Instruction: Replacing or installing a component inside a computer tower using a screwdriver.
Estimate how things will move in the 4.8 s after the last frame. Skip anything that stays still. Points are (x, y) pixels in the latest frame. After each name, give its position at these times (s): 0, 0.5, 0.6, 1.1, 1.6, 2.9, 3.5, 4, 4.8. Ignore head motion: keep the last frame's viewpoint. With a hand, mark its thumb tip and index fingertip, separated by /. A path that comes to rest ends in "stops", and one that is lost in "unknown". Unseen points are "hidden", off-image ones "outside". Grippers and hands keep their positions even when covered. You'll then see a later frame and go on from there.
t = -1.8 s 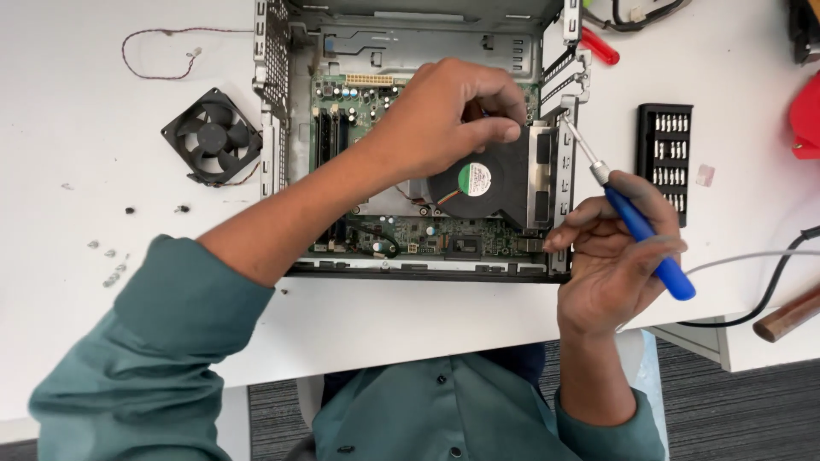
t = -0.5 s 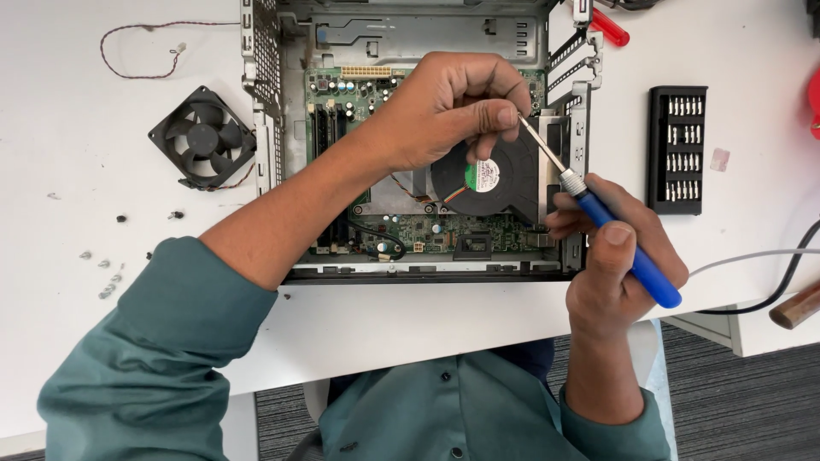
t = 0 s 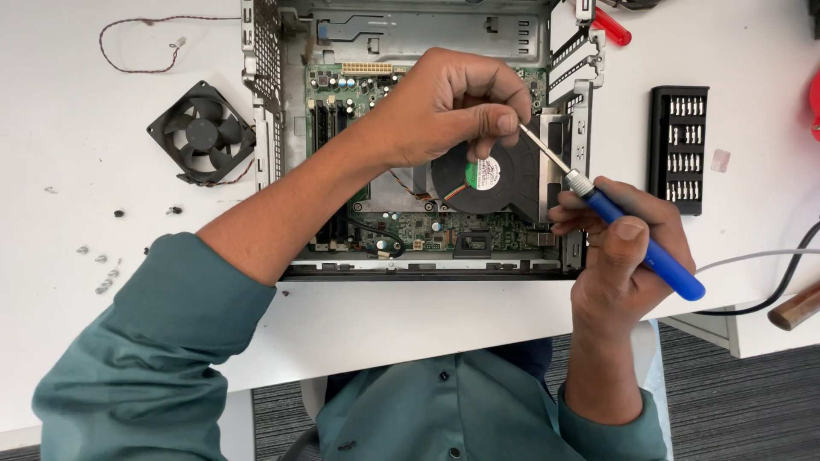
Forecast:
blue-handled screwdriver: (612, 213) (605, 213) (610, 213) (620, 207) (621, 202) (628, 202) (625, 204) (728, 237) (655, 278)
left hand: (520, 123)/(522, 121) (519, 124)/(523, 118) (520, 126)/(524, 122) (523, 123)/(535, 117) (521, 121)/(541, 109) (524, 144)/(524, 134) (521, 155)/(531, 129) (517, 216)/(556, 113) (522, 216)/(551, 108)
right hand: (633, 226)/(604, 193) (621, 225)/(605, 195) (625, 223)/(616, 198) (624, 214)/(631, 202) (638, 214)/(637, 201) (652, 214)/(636, 202) (656, 217)/(635, 203) (781, 266)/(739, 250) (608, 246)/(639, 249)

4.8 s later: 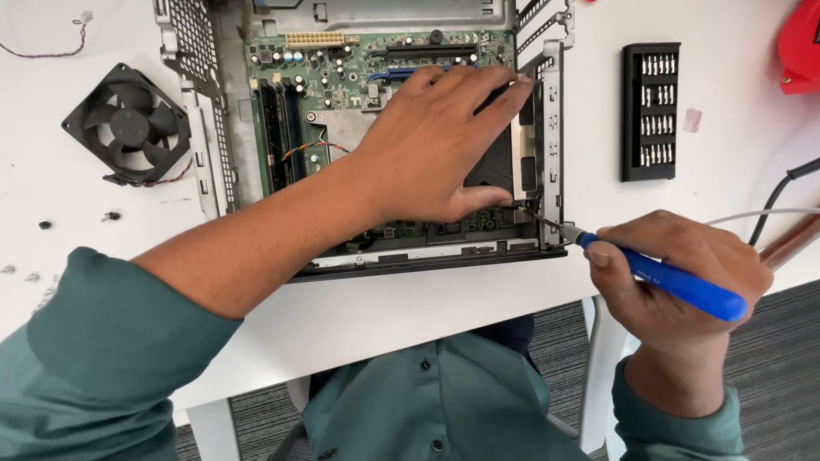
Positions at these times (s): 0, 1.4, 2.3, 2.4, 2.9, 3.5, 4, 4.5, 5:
blue-handled screwdriver: (634, 262) (624, 191) (579, 187) (593, 197) (533, 205) (576, 223) (615, 239) hidden hidden
left hand: (496, 201)/(520, 82) (647, 235)/(640, 175) (607, 218)/(638, 170) (578, 205)/(649, 173) (537, 236)/(612, 177) (642, 282)/(535, 294) (731, 312)/(649, 276) (698, 377)/(583, 305) (711, 344)/(702, 251)
right hand: (585, 231)/(618, 233) (556, 206)/(579, 198) (548, 199)/(571, 202) (551, 199)/(568, 194) (537, 211)/(537, 188) (592, 179)/(578, 118) (556, 215)/(542, 147) (546, 258)/(535, 155) (563, 202)/(552, 139)

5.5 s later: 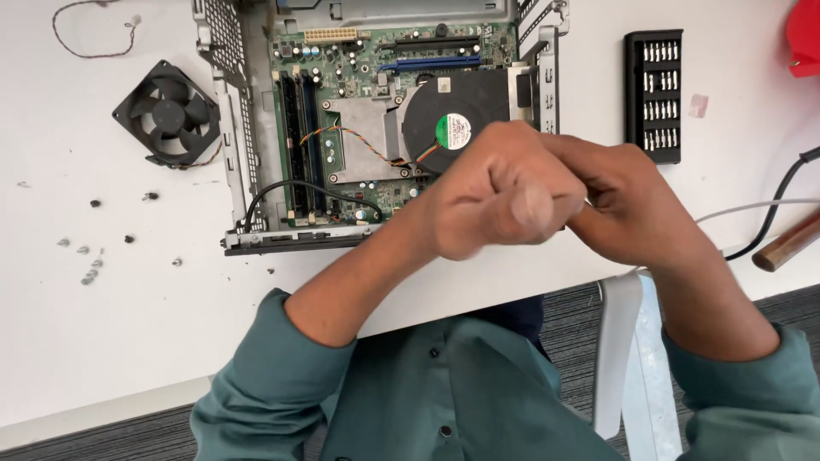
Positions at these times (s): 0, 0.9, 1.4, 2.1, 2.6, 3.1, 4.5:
blue-handled screwdriver: hidden hidden hidden hidden (569, 191) (575, 205) (542, 260)
left hand: (532, 208)/(503, 234) (618, 343)/(524, 288) (642, 260)/(595, 264) (597, 193)/(603, 221) (479, 208)/(512, 71) (492, 196)/(521, 77) (495, 199)/(526, 70)
right hand: (550, 196)/(528, 144) (551, 229)/(544, 150) (541, 213)/(545, 163) (537, 211)/(550, 140) (531, 194)/(572, 120) (564, 210)/(554, 206) (523, 289)/(553, 291)

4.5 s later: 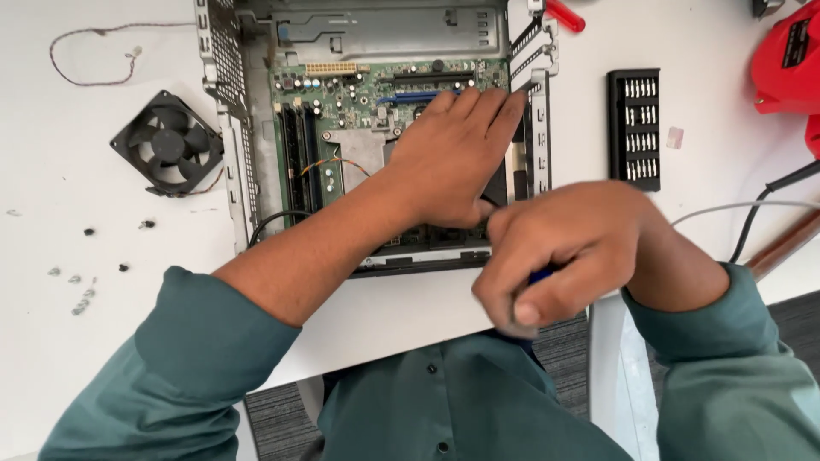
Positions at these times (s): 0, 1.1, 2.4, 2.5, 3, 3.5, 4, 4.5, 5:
blue-handled screwdriver: (538, 273) (567, 231) hidden hidden (580, 178) (549, 206) (524, 229) (544, 206) (540, 224)
right hand: (522, 300)/(548, 301) (557, 221)/(548, 259) (559, 216)/(543, 244) (561, 206)/(537, 235) (562, 194)/(542, 225) (553, 251)/(542, 258) (623, 255)/(568, 252) (563, 248)/(586, 268) (520, 252)/(508, 275)

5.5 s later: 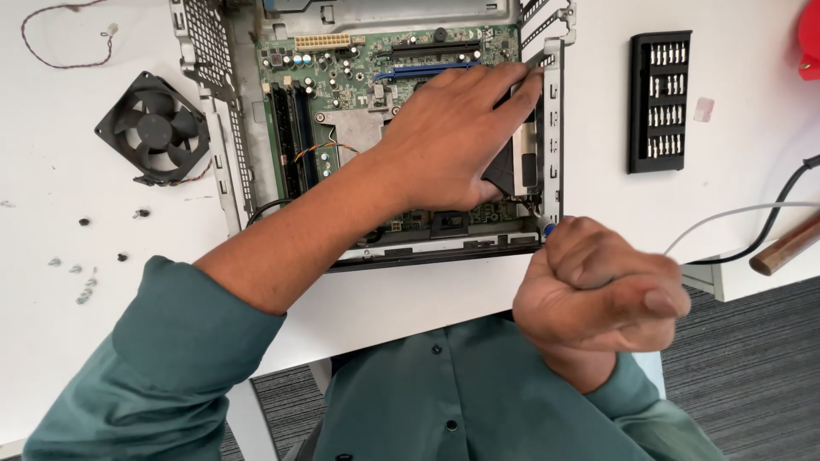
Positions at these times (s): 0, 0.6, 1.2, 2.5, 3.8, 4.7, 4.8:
blue-handled screwdriver: (550, 230) (539, 208) (511, 215) (621, 175) hidden hidden hidden
open computer case: (378, 118) (378, 118) (378, 118) (378, 118) (397, 107) (376, 124) (374, 129)
multicolored cooler fan cable: (338, 143) (338, 143) (338, 143) (338, 143) (338, 143) (350, 145) (361, 146)
left hand: (487, 194)/(532, 78) (485, 193)/(529, 80) (487, 191)/(532, 75) (420, 191)/(416, 69) (193, 143)/(173, 109) (183, 141)/(169, 112) (198, 147)/(175, 116)
right hand: (633, 297)/(587, 290) (670, 234)/(615, 249) (555, 265)/(555, 274) (642, 266)/(640, 214) (582, 182)/(575, 152) (314, 135)/(303, 105) (347, 136)/(341, 105)

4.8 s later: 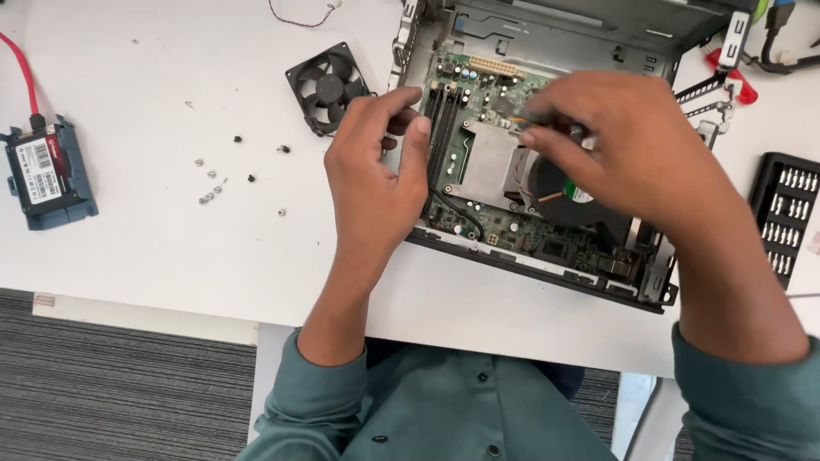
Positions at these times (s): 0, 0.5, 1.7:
open computer case: (548, 149) (543, 144) (576, 186)
multicolored cooler fan cable: (525, 160) (569, 174) (627, 163)
left hand: (422, 115)/(415, 91) (387, 142)/(372, 90) (434, 265)/(426, 266)
right hand: (523, 147)/(528, 123) (615, 204)/(619, 192) (663, 114)/(676, 93)

